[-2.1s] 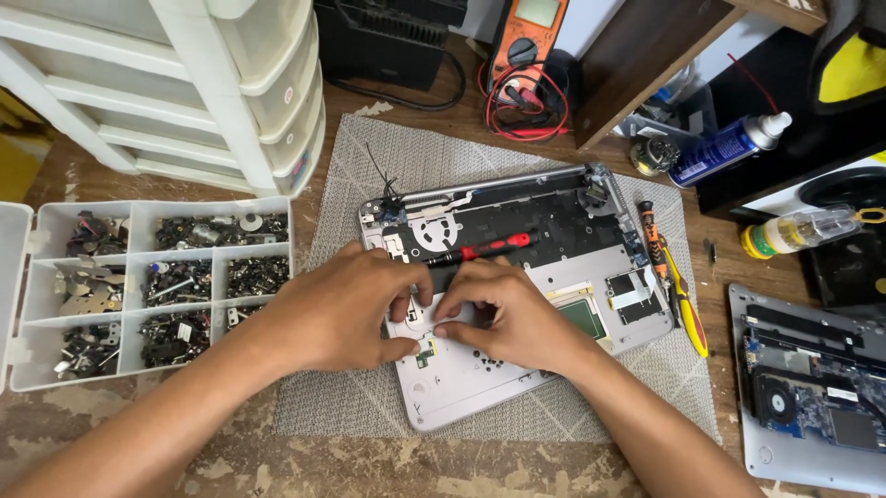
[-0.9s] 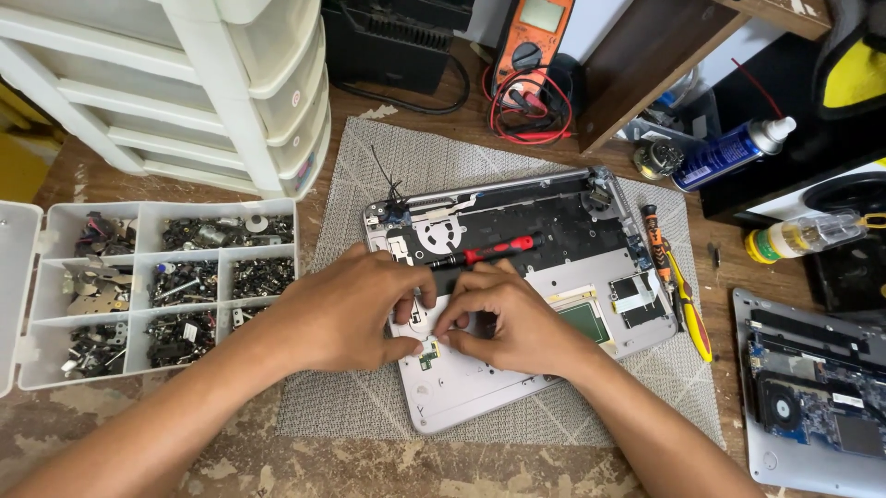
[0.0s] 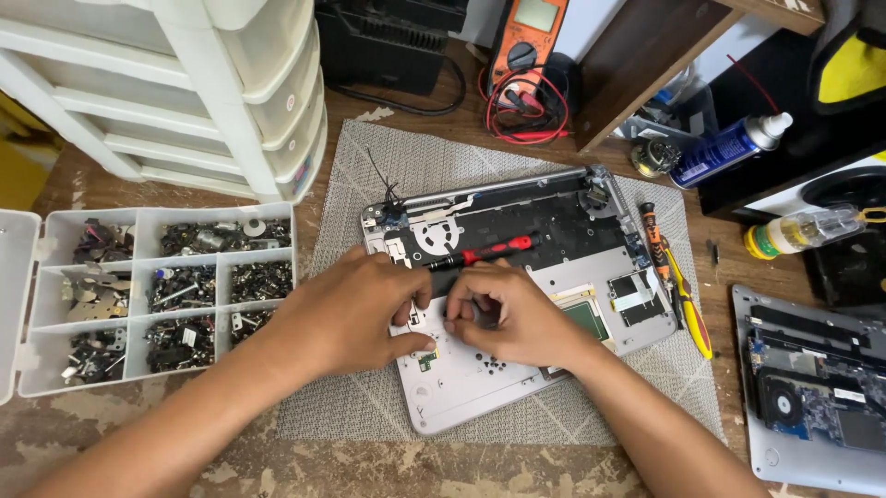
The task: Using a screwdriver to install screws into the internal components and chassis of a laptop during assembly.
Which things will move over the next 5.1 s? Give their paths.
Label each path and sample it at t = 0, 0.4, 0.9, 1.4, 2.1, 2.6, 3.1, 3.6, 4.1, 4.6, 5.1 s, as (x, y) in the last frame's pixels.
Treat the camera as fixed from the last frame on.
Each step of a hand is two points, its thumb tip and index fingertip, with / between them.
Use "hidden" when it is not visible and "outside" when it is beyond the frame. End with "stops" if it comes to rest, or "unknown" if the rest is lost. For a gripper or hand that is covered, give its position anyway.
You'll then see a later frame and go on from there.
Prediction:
red and black screwdriver: (480, 253) (480, 253) (474, 253) (535, 241) (517, 268) (519, 269) (513, 267) (514, 264) (521, 267) (526, 271) (507, 294)
left hand: (411, 345)/(412, 315) (417, 345)/(414, 316) (416, 347)/(415, 316) (414, 347)/(415, 318) (411, 350)/(415, 321) (421, 350)/(420, 325) (419, 327)/(425, 323) (418, 314)/(428, 312) (420, 303)/(431, 304) (427, 312)/(433, 308) (420, 339)/(423, 325)
right hand: (448, 329)/(450, 324) (468, 308)/(464, 305) (479, 270)/(469, 244) (536, 254)/(533, 234) (508, 278)/(522, 238) (523, 264)/(545, 223) (520, 264)/(549, 224) (519, 259)/(551, 221) (521, 268)/(558, 235) (527, 274)/(568, 236) (506, 301)/(543, 236)

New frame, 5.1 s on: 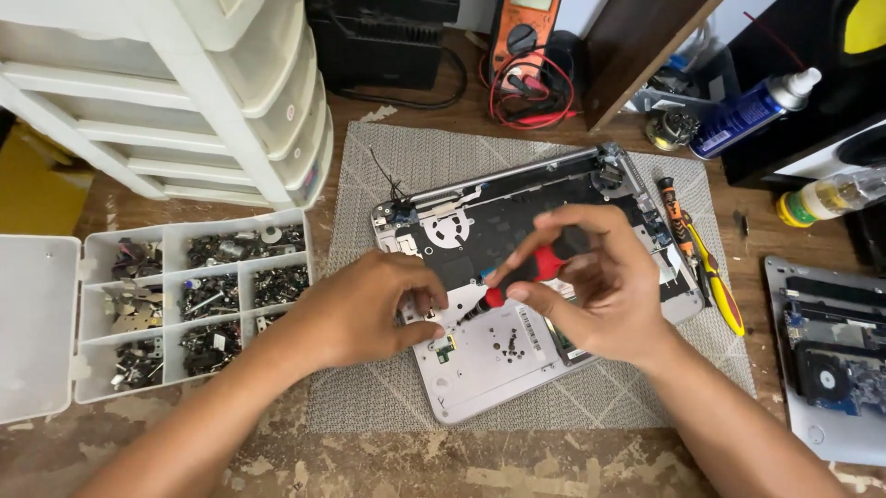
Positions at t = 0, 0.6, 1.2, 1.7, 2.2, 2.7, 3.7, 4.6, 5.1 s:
red and black screwdriver: (512, 281) (498, 296) (493, 302) (489, 316) (490, 318) (487, 319) (484, 313) (485, 322) (479, 316)
left hand: (435, 330)/(438, 316) (445, 342)/(432, 314) (447, 347)/(429, 317) (437, 344)/(442, 339) (430, 340)/(448, 339) (430, 341)/(448, 340) (439, 347)/(453, 338) stops
right hand: (514, 288)/(546, 221) (494, 319)/(528, 266) (489, 325)/(513, 277) (487, 337)/(488, 305) (487, 342)/(489, 311) (485, 336)/(479, 314) (475, 345)/(499, 294) (458, 349)/(518, 323) (463, 348)/(505, 312)

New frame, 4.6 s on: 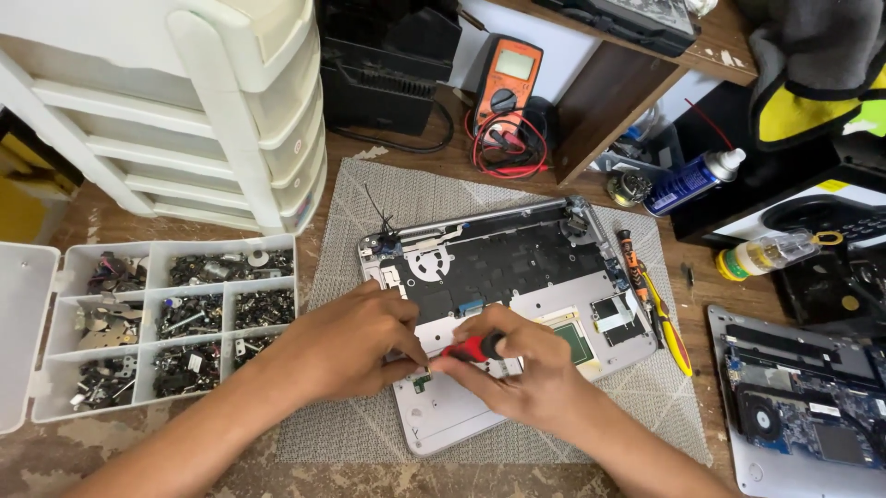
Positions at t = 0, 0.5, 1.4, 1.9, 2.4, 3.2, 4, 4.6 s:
red and black screwdriver: (468, 349) (462, 342) (464, 346) (463, 351) (451, 359) (453, 352) (497, 339) (514, 328)
right hand: (440, 374)/(499, 348) (445, 373)/(487, 339) (442, 373)/(481, 344) (434, 382)/(476, 360) (429, 379)/(461, 349) (442, 375)/(467, 339) (463, 356)/(545, 327) (513, 334)/(588, 286)

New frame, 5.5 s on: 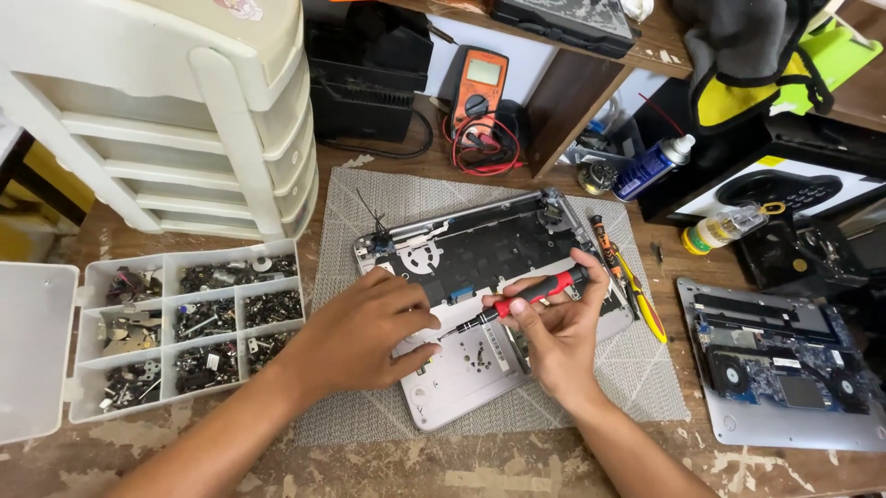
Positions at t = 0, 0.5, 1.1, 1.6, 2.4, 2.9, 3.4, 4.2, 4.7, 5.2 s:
red and black screwdriver: (514, 303) (512, 301) (512, 312) (516, 323) (512, 331) (510, 330) (509, 334) (514, 323) (514, 322) (506, 326)
left hand: (428, 346)/(435, 328) (429, 343)/(432, 338) (423, 340)/(425, 339) (418, 336)/(420, 341) (422, 338)/(427, 340) (421, 336)/(428, 339) (423, 340)/(429, 343) (424, 337)/(435, 331) (423, 341)/(429, 338) (411, 343)/(415, 342)
right hand: (517, 304)/(578, 253) (511, 304)/(572, 254) (508, 323)/(577, 280) (506, 334)/(579, 299) (494, 340)/(571, 313) (493, 344)/(568, 312) (494, 344)/(565, 313) (505, 333)/(586, 289) (506, 332)/(586, 288) (495, 336)/(577, 284)

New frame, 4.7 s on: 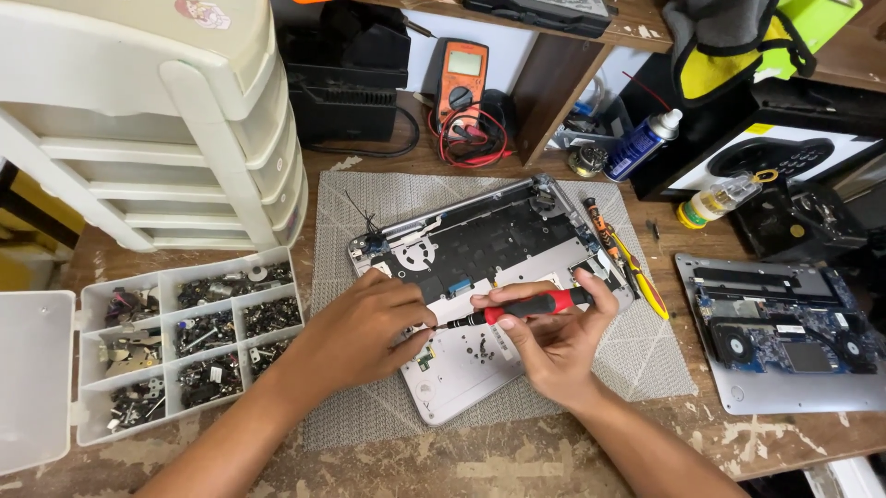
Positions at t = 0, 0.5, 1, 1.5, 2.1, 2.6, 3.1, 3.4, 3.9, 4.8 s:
red and black screwdriver: (511, 310) (503, 315) (488, 329) (479, 335) (482, 330) (495, 315) (469, 321) (471, 321) (466, 318) (459, 325)
left hand: (423, 336)/(428, 333) (411, 339)/(415, 337) (424, 360)/(414, 345) (424, 366)/(412, 344) (424, 369)/(418, 347) (410, 356)/(419, 351) (406, 354)/(414, 346) stops
right hand: (504, 321)/(579, 270) (494, 326)/(570, 267) (472, 344)/(530, 305) (468, 348)/(529, 307) (470, 346)/(528, 301) (482, 331)/(548, 276) (446, 338)/(501, 284) (453, 338)/(511, 286) (450, 333)/(503, 282) (440, 339)/(489, 289)

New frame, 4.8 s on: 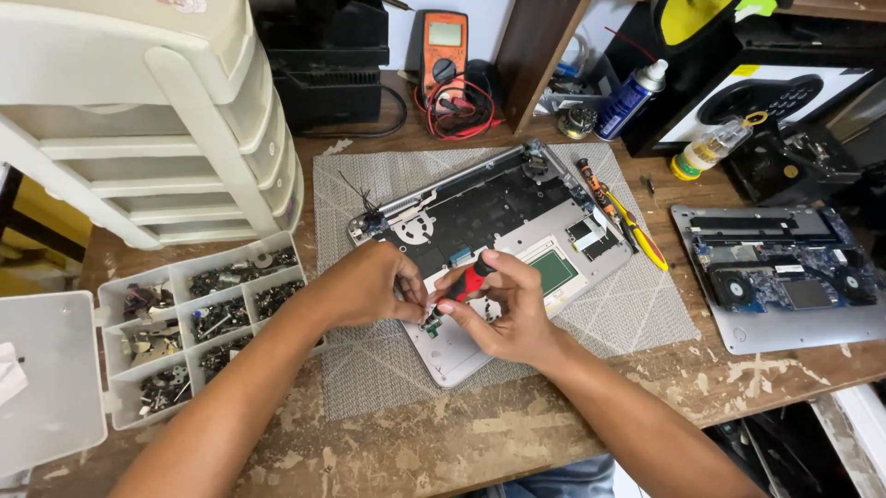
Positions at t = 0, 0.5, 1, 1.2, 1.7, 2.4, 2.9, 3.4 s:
red and black screwdriver: (462, 286) (461, 287) (449, 300) (448, 299) (450, 294) (454, 291) (458, 290) (455, 296)
right hand: (446, 303)/(487, 248) (443, 307)/(475, 258) (438, 322)/(451, 276) (443, 324)/(451, 281) (434, 320)/(455, 271) (448, 317)/(472, 280) (452, 314)/(480, 280) (441, 320)/(473, 281)

